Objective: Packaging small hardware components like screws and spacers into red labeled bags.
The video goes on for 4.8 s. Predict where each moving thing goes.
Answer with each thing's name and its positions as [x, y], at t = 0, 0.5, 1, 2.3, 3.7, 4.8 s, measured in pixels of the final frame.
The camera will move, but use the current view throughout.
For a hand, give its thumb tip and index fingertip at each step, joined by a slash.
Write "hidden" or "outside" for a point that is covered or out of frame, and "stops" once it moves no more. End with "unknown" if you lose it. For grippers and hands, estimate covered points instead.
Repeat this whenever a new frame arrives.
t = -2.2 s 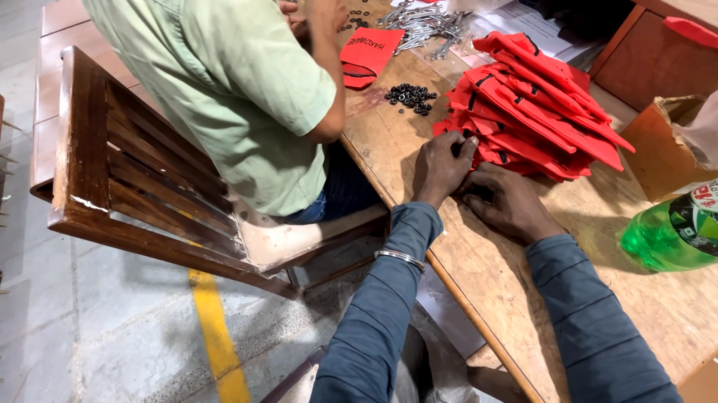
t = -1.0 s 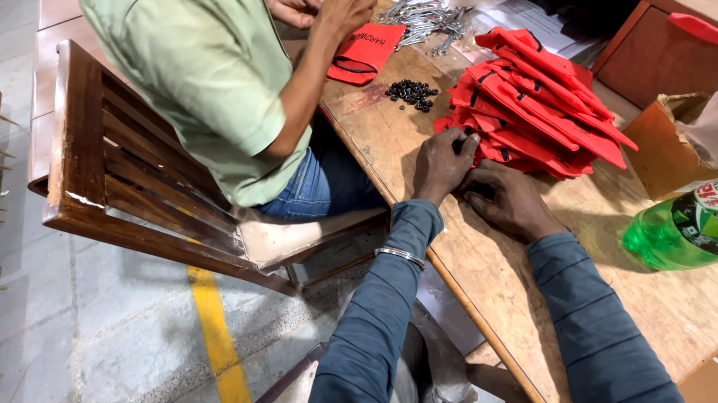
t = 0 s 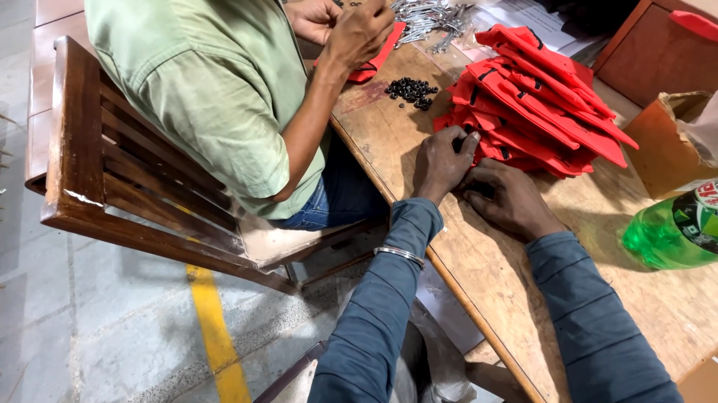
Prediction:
right hand: [468, 201]/[466, 186] [468, 202]/[465, 187] [469, 202]/[465, 187] [470, 200]/[467, 184] [470, 192]/[466, 179] [493, 163]/[494, 154]

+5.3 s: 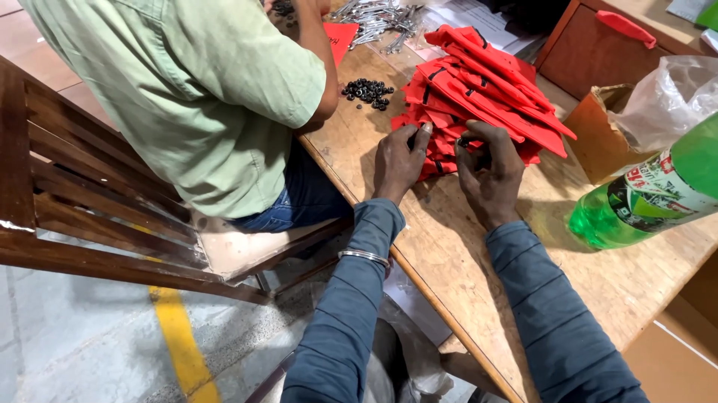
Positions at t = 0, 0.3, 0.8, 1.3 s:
left hand: [430, 124]/[416, 145] [432, 127]/[423, 143] [433, 135]/[408, 121] [451, 181]/[420, 153]

